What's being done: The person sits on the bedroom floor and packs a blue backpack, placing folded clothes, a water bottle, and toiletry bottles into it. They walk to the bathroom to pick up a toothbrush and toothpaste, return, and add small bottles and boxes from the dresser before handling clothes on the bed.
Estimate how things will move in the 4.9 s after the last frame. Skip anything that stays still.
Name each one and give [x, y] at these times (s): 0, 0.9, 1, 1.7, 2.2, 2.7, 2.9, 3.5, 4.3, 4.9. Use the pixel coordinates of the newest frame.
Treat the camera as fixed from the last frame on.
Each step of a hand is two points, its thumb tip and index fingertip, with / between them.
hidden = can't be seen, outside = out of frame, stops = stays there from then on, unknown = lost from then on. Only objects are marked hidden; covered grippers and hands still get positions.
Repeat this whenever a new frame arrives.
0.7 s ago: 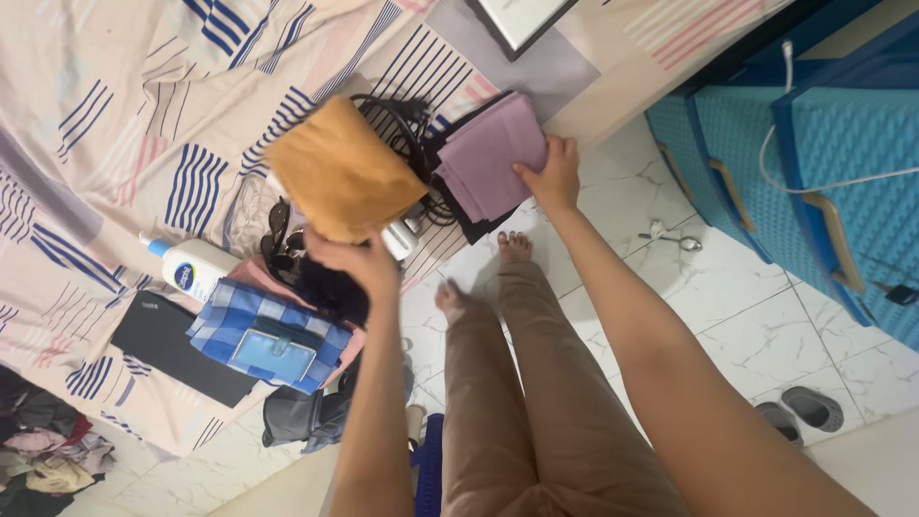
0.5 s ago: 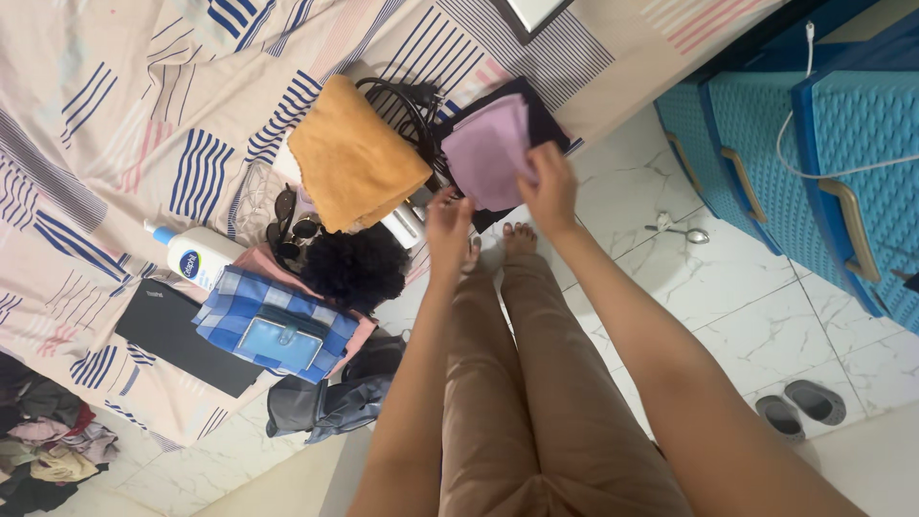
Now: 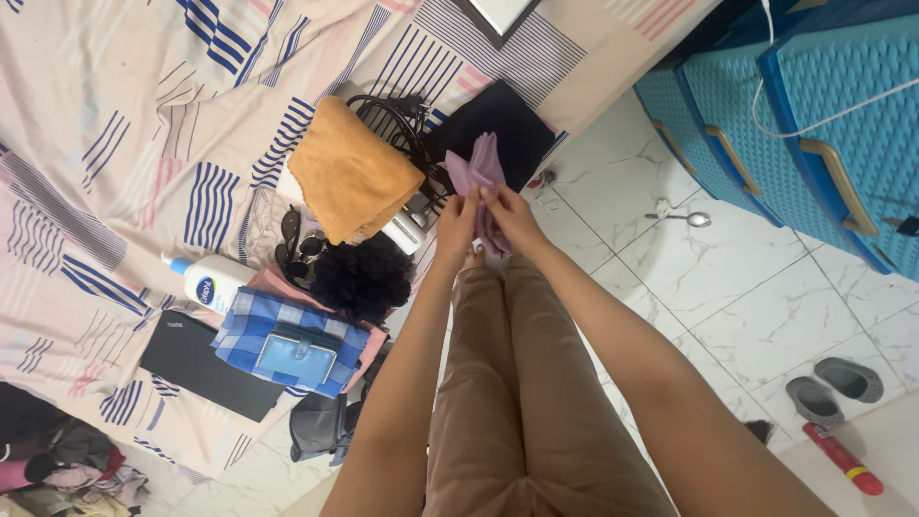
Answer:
lilac cloth: [478, 180] [480, 162] [481, 163] [427, 362] [387, 308] [352, 311] [386, 283] [406, 250] [323, 344] [352, 295]
navy blue cloth: [503, 129] [503, 129] [503, 129] [503, 129] [503, 129] [483, 140] [508, 143] [487, 160] [443, 217] [440, 444]
left hand: [469, 194]/[476, 208] [477, 184]/[440, 170] [472, 161]/[445, 157] [344, 256]/[363, 225] [477, 300]/[520, 302] [371, 245]/[417, 216] [406, 213]/[444, 185] [419, 207]/[440, 167] [287, 242]/[275, 192] [380, 227]/[375, 168]
right hand: [485, 193]/[481, 194] [544, 185]/[546, 179] [539, 188]/[541, 183] [517, 480]/[487, 448] [467, 90]/[470, 92] [489, 156]/[501, 142] [564, 167]/[554, 149] [590, 200]/[605, 171] [731, 178]/[700, 131] [444, 366]/[429, 327]

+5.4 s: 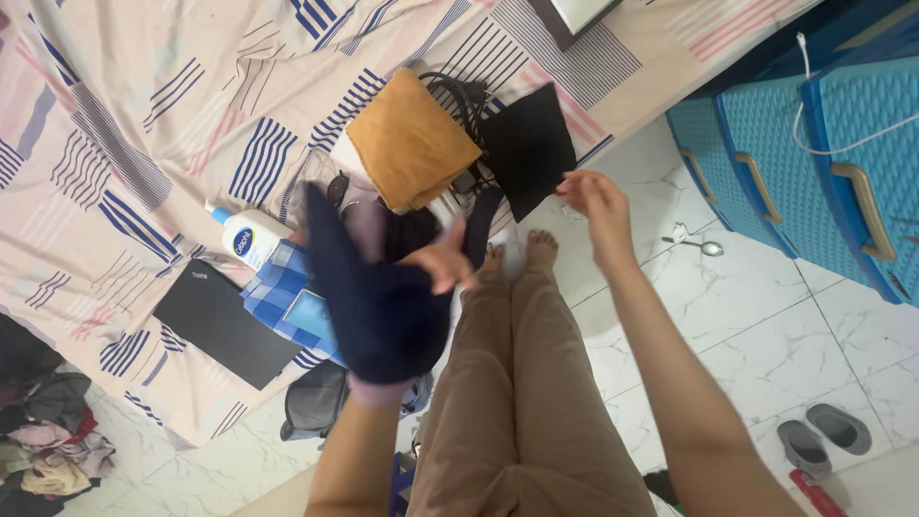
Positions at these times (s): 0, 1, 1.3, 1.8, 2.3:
lilac cloth: [376, 385] [366, 385] [363, 425] outside hidden
navy blue cloth: [385, 309] [393, 299] [388, 345] hidden hidden
black cloth: [528, 148] [527, 144] [544, 149] [727, 499] hidden
left hand: [440, 248]/[443, 238] [346, 237]/[345, 273] [396, 289]/[392, 292] [545, 431]/[562, 372] unknown
right hand: [584, 181]/[565, 179] [533, 179]/[549, 180] [570, 157]/[557, 149] [713, 233]/[656, 181] outside

